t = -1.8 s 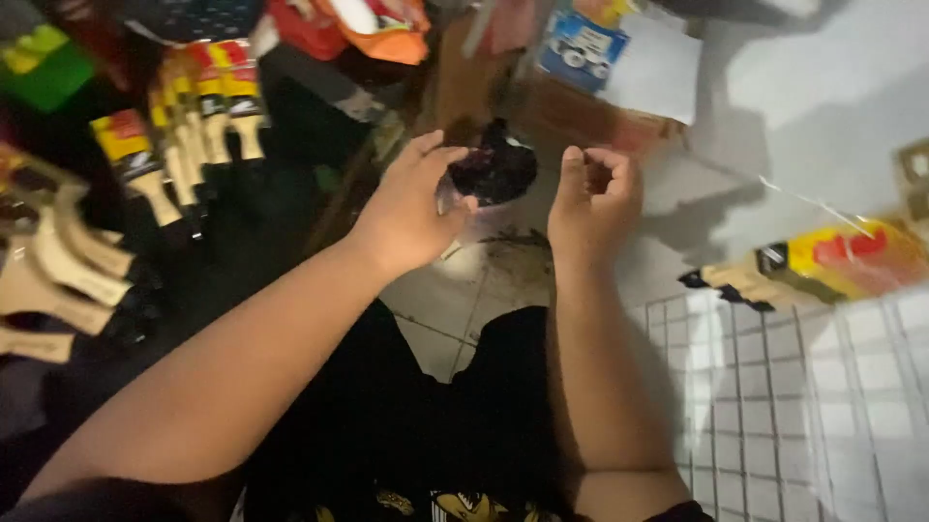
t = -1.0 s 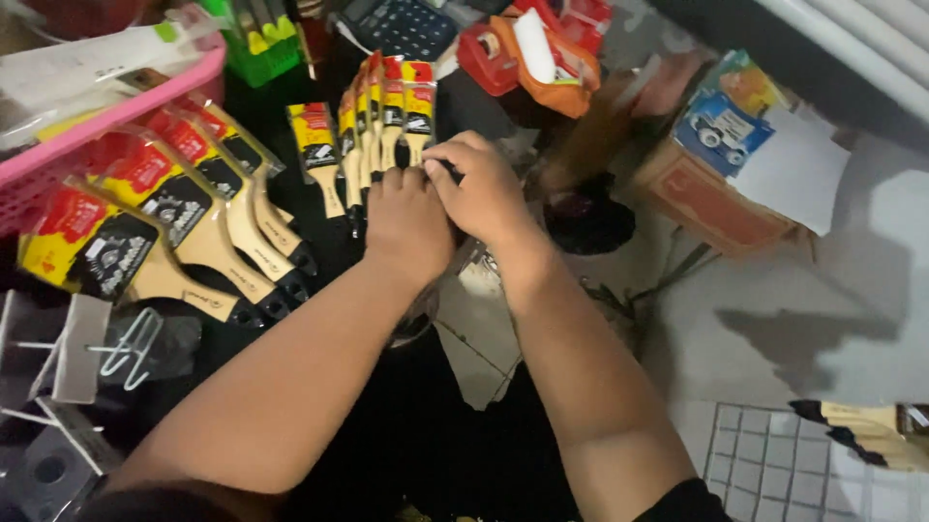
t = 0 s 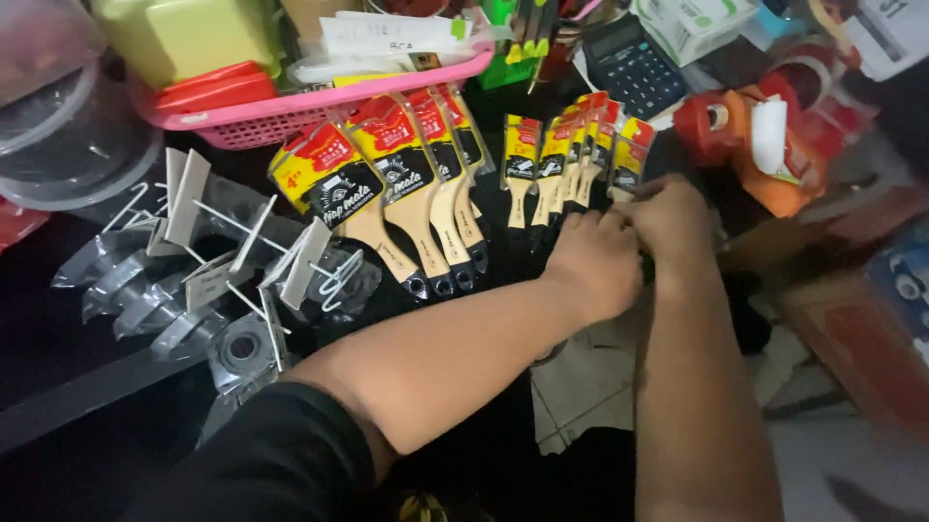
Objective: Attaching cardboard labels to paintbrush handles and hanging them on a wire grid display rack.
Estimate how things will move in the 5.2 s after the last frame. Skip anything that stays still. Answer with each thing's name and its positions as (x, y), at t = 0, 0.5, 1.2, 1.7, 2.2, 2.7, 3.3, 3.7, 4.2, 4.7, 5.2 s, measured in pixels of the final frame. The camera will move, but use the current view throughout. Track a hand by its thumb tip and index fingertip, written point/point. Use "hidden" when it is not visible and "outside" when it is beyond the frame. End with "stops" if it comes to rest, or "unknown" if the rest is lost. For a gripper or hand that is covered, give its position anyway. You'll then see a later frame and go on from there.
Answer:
small paintbrush in yellow-red sleeve: (626, 171) (660, 178) (670, 268) (709, 333) (749, 367) (837, 428) (778, 413) (783, 426) (783, 441) (780, 444) (774, 451)
left hand: (638, 259)/(621, 253) (650, 228)/(633, 213) (659, 245)/(664, 243) (715, 321)/(702, 292) (729, 373)/(718, 372) (816, 441)/(797, 441) (755, 414)/(750, 411) (757, 418)/(751, 412) (757, 433)/(754, 429) (774, 425)/(769, 424) (781, 425)/(771, 414)
right hand: (616, 208)/(636, 198) (660, 213)/(679, 190) (667, 299)/(695, 274) (753, 315)/(742, 329) (776, 346)/(767, 363) (833, 417)/(799, 431) (822, 454)/(908, 457) (818, 454)/(900, 453) (858, 460)/(823, 467) (810, 447)/(797, 448) (821, 453)/(790, 457)

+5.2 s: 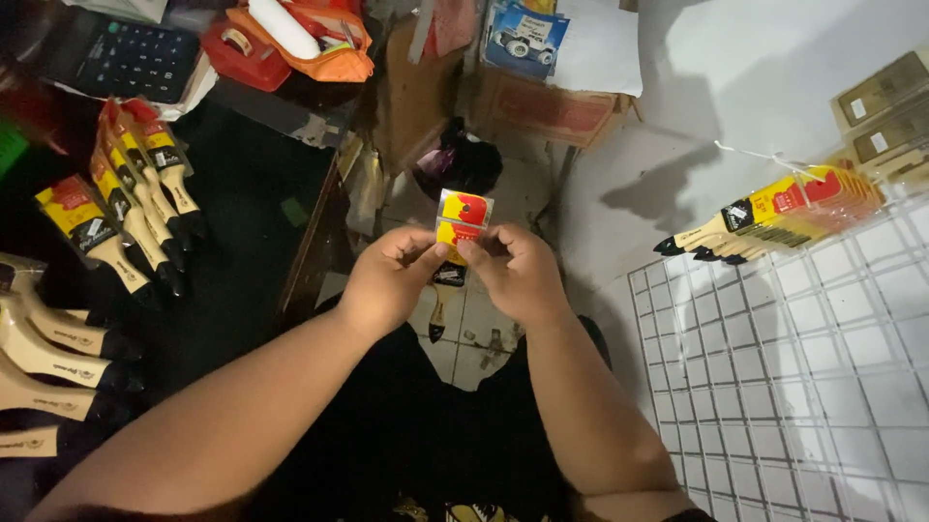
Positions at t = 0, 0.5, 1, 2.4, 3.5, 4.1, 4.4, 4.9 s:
small paintbrush in yellow-red sleeve: (453, 261) (464, 252) (451, 243) (444, 238) (460, 258) (451, 249) (455, 258) (452, 265)
left hand: (450, 237)/(450, 233) (453, 257)/(454, 249) (447, 247)/(444, 240) (436, 245)/(448, 225) (443, 256)/(454, 249) (439, 245)/(447, 237) (449, 249)/(448, 238) (449, 247)/(449, 247)
right hand: (461, 238)/(471, 252) (471, 226)/(483, 242) (459, 241)/(509, 189) (448, 246)/(477, 228) (476, 235)/(489, 234) (466, 244)/(481, 221) (466, 240)/(478, 244) (462, 246)/(475, 254)

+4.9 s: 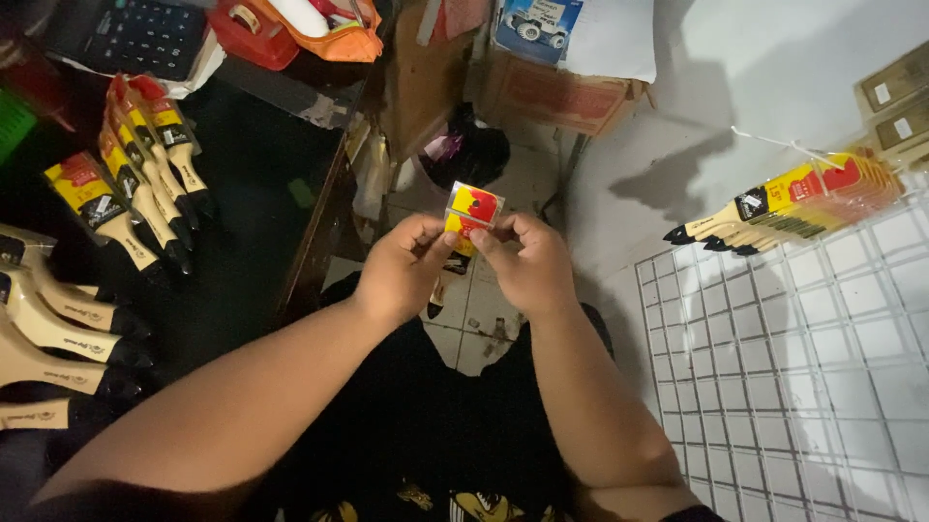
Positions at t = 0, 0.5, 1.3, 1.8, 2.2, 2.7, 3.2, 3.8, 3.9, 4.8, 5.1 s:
small paintbrush in yellow-red sleeve: (460, 248) (460, 254) (460, 267) (461, 261) (470, 269) (532, 268) (641, 220) (745, 183) (748, 184) (768, 195) (780, 200)
left hand: (457, 230)/(457, 230) (460, 233)/(461, 234) (451, 227)/(461, 231) (459, 225)/(462, 232) (473, 243)/(468, 249) (534, 225)/(534, 233) (666, 160)/(667, 183) (763, 133)/(755, 154) (764, 133)/(755, 156) (810, 148)/(789, 160) (822, 158)/(801, 169)
right hand: (470, 228)/(483, 237) (477, 222)/(483, 235) (483, 218)/(484, 230) (486, 228)/(491, 242) (498, 242)/(506, 252) (572, 229)/(573, 240) (705, 175)/(695, 180) (804, 158)/(782, 170) (808, 154)/(785, 169) (843, 178)/(825, 173) (854, 181)/(835, 192)

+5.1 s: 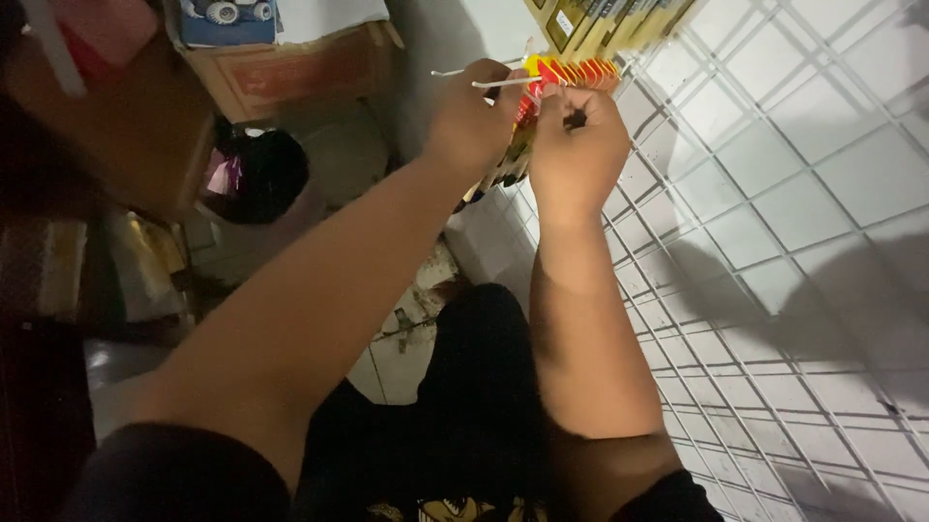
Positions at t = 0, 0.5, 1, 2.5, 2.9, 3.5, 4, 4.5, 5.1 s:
small paintbrush in yellow-red sleeve: (518, 125) (499, 124) stops
small paintbrush in yellow-red sleeve: outside outside outside outside outside outside outside outside (10, 283)
left hand: (523, 72)/(519, 85) (461, 166)/(449, 137) (228, 266)/(223, 238) outside outside outside outside outside outside
right hand: (556, 88)/(548, 106) (535, 126)/(537, 131) (358, 164)/(377, 175) outside outside outside outside outside (88, 286)/(136, 260)

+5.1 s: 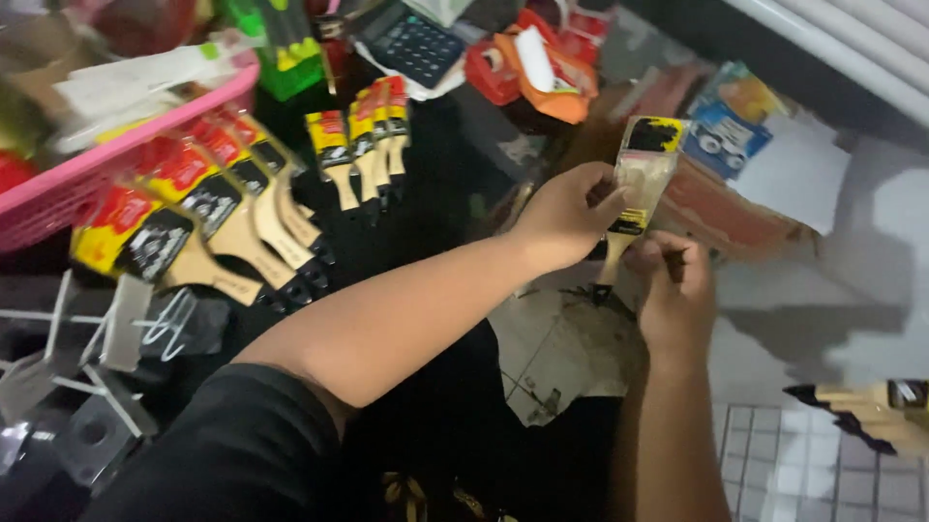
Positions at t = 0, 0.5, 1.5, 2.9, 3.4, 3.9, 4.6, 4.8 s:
small paintbrush in yellow-red sleeve: (631, 207) (721, 290) (713, 317) (705, 303) (715, 309) (722, 306) (734, 305) (737, 304)
left hand: (623, 186)/(618, 185) (720, 284)/(713, 270) (719, 320)/(727, 307) (696, 311)/(691, 302) (689, 307)/(687, 302) (695, 316)/(697, 305) (692, 315)/(693, 307) (692, 311)/(685, 306)
right hand: (648, 238)/(652, 243) (733, 285)/(746, 294) (752, 331)/(771, 339) (716, 323)/(735, 314) (712, 317)/(708, 325) (706, 321)/(696, 330) (713, 318)/(707, 331) (717, 317)/(710, 332)

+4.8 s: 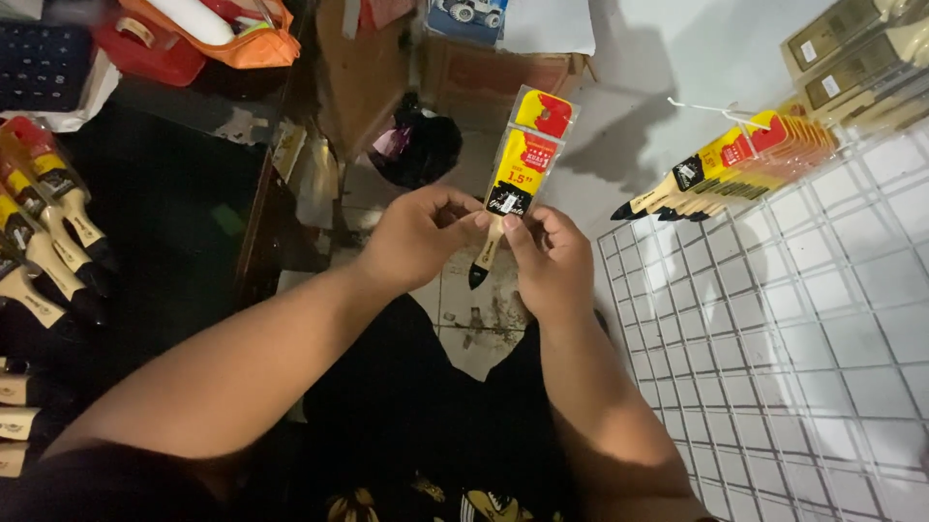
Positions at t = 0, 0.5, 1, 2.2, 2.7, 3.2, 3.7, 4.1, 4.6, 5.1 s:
small paintbrush in yellow-red sleeve: (514, 188) (522, 187) (518, 190) (490, 235) (475, 232) (465, 235) (464, 234) (465, 231) (442, 219) (403, 166)
left hand: (484, 216)/(481, 211) (485, 223)/(487, 216) (480, 216)/(480, 216) (483, 210)/(482, 205) (462, 194)/(481, 203) (454, 186)/(499, 213) (452, 193)/(504, 210) (441, 196)/(499, 189) (433, 187)/(471, 161) (397, 146)/(404, 124)
right hand: (503, 212)/(512, 224) (517, 215)/(520, 221) (513, 217)/(511, 238) (508, 215)/(512, 220) (483, 229)/(490, 222) (482, 232)/(487, 229) (498, 230)/(510, 221) (455, 249)/(471, 227) (448, 231)/(452, 230) (420, 218)/(429, 195)

